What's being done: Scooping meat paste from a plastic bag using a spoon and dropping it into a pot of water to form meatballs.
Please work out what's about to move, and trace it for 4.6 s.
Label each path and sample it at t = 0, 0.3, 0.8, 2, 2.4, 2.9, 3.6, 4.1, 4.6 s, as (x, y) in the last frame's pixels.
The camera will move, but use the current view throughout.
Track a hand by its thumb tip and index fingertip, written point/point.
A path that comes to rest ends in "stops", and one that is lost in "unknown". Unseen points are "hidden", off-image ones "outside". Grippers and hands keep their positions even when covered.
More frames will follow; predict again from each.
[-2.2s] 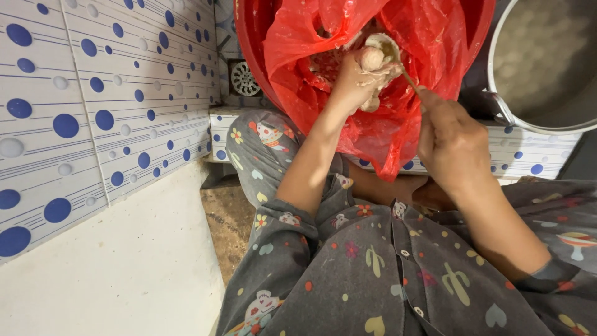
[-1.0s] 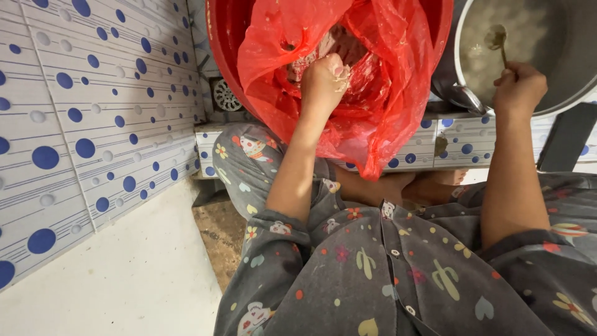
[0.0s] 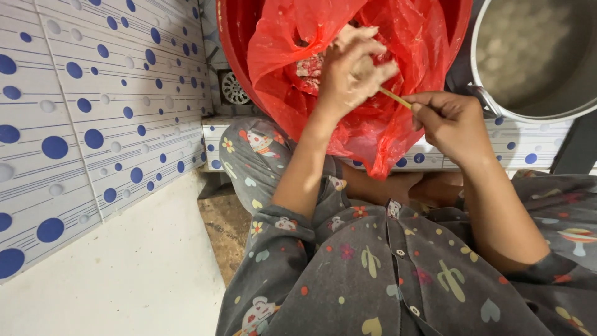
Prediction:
gold metal spoon: (388, 93) (398, 96) (405, 69) (400, 70) (398, 48) (411, 44) (413, 41) (398, 50) (381, 68)
pale meat paste ball: hidden hidden hidden (342, 45) (344, 59) (352, 57) (350, 55) (358, 65) (362, 67)
left hand: (387, 63)/(380, 52) (353, 51)/(352, 42) (356, 46)/(353, 39) (365, 49)/(364, 46) (366, 65)/(361, 58) (383, 68)/(375, 51) (375, 59)/(370, 57) (385, 74)/(376, 70) (373, 78)/(369, 76)
right hand: (415, 105)/(405, 102) (437, 111)/(428, 104) (435, 94)/(424, 80) (453, 94)/(420, 79) (441, 76)/(432, 64) (449, 70)/(439, 62) (451, 70)/(443, 60) (443, 89)/(428, 75) (421, 102)/(409, 90)

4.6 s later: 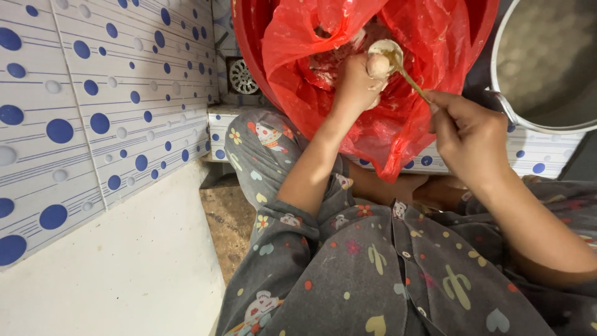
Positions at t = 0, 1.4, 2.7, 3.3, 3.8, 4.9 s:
gold metal spoon: (401, 70) (590, 26) (443, 124) (542, 79) (508, 49) (511, 47)
left hand: (388, 77)/(384, 76) (375, 58)/(358, 73) (356, 56)/(358, 55) (405, 72)/(402, 61) (423, 86)/(413, 76) (424, 84)/(416, 73)
right hand: (439, 108)/(428, 95) (583, 56)/(584, 43) (471, 143)/(458, 132) (580, 107)/(551, 100) (549, 84)/(530, 80) (552, 84)/(530, 81)

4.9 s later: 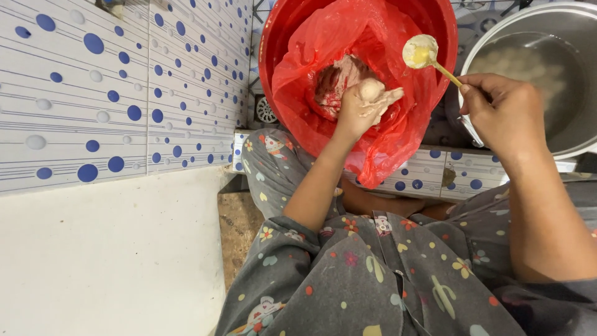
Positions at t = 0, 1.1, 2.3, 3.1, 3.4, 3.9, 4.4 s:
gold metal spoon: (436, 64) (390, 97) (515, 74) (408, 114) (406, 108) (435, 81) (436, 77)
pale meat paste ball: (369, 90) (371, 92) (504, 64) hidden hidden hidden hidden
left hand: (392, 100)/(385, 92) (391, 100)/(388, 97) (383, 90)/(360, 99) (401, 98)/(408, 88) (350, 70)/(352, 61) (381, 89)/(371, 78) (386, 90)/(381, 78)
right hand: (469, 89)/(456, 89) (418, 120)/(411, 112) (529, 94)/(522, 92) (433, 121)/(427, 117) (435, 121)/(425, 120) (464, 98)/(456, 105) (465, 95)/(456, 103)

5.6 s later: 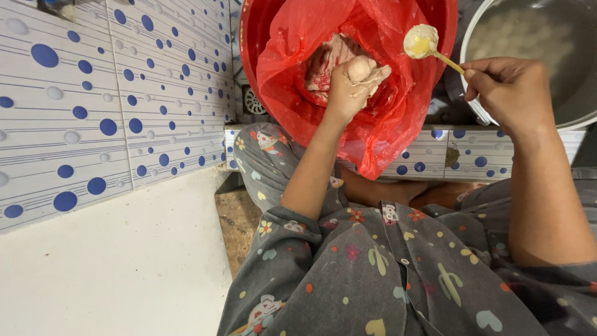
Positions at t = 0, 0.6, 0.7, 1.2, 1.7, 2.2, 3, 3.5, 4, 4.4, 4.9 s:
gold metal spoon: (437, 54) (405, 56) (400, 56) (389, 77) (485, 42) (517, 71) (387, 102) (380, 114) (367, 121) (374, 107) (384, 100)
pale meat paste ball: (359, 69) (366, 66) (367, 68) (370, 71) (465, 14) (494, 78) hidden hidden hidden hidden hidden
left hand: (385, 75)/(375, 69) (393, 78)/(384, 62) (396, 78)/(383, 71) (383, 82)/(380, 78) (375, 74)/(361, 84) (381, 72)/(359, 79) (370, 55)/(370, 66) (360, 66)/(365, 69) (341, 69)/(337, 71) (325, 64)/(355, 68) (338, 76)/(350, 73)
right hand: (471, 73)/(461, 72) (449, 93)/(429, 73) (443, 99)/(426, 77) (413, 103)/(405, 90) (502, 69)/(497, 64) (534, 93)/(526, 92) (406, 127)/(399, 122) (392, 144)/(389, 130) (381, 152)/(378, 137) (403, 140)/(389, 120) (428, 131)/(406, 118)

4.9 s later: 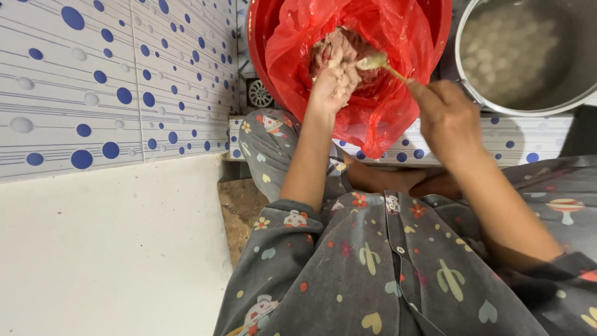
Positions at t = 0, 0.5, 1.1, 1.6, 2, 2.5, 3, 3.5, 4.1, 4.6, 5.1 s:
gold metal spoon: (387, 67) (371, 82) (428, 48) (434, 44) (432, 44) (431, 45) (430, 45) (408, 54) (380, 51) (417, 59) (498, 60)
pale meat paste ball: hidden (360, 70) (346, 59) (360, 59) (358, 62) (358, 58) (355, 63) (359, 59) (354, 62) (402, 44) (485, 59)
left hand: (341, 58)/(352, 56) (348, 58)/(361, 56) (374, 59)/(359, 65) (369, 55)/(374, 62) (380, 69)/(373, 66) (374, 63)/(372, 54) (379, 72)/(371, 63) (383, 68)/(373, 47) (380, 70)/(376, 64) (365, 66)/(360, 75) (365, 68)/(350, 78)
right hand: (428, 96)/(408, 83) (408, 106)/(393, 90) (449, 78)/(446, 68) (452, 74)/(450, 65) (451, 75)/(448, 65) (449, 74)/(447, 64) (449, 75)/(446, 65) (437, 84)/(429, 71) (418, 83)/(401, 68) (448, 81)/(446, 84) (514, 75)/(508, 70)

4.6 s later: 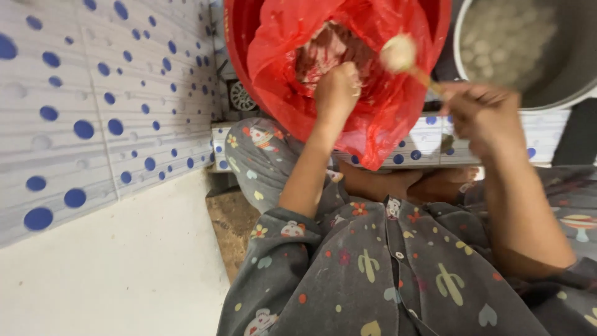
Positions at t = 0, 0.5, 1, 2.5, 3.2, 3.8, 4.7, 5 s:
gold metal spoon: (415, 71) (492, 56) (526, 18) (372, 104) (397, 90) (365, 106) (372, 113) (377, 122)
pale meat paste ball: (397, 54) (478, 54) hidden hidden hidden hidden hidden hidden
left hand: (356, 74)/(351, 83) (356, 77)/(341, 89) (366, 70)/(344, 85) (360, 84)/(347, 62) (348, 54)/(339, 84) (332, 62)/(340, 60) (339, 69)/(352, 50) (355, 83)/(359, 50)
right hand: (448, 95)/(447, 100) (509, 71)/(502, 66) (538, 48)/(526, 38) (400, 131)/(394, 119) (415, 126)/(411, 113) (391, 139)/(384, 123) (392, 149)/(381, 135) (402, 144)/(393, 136)

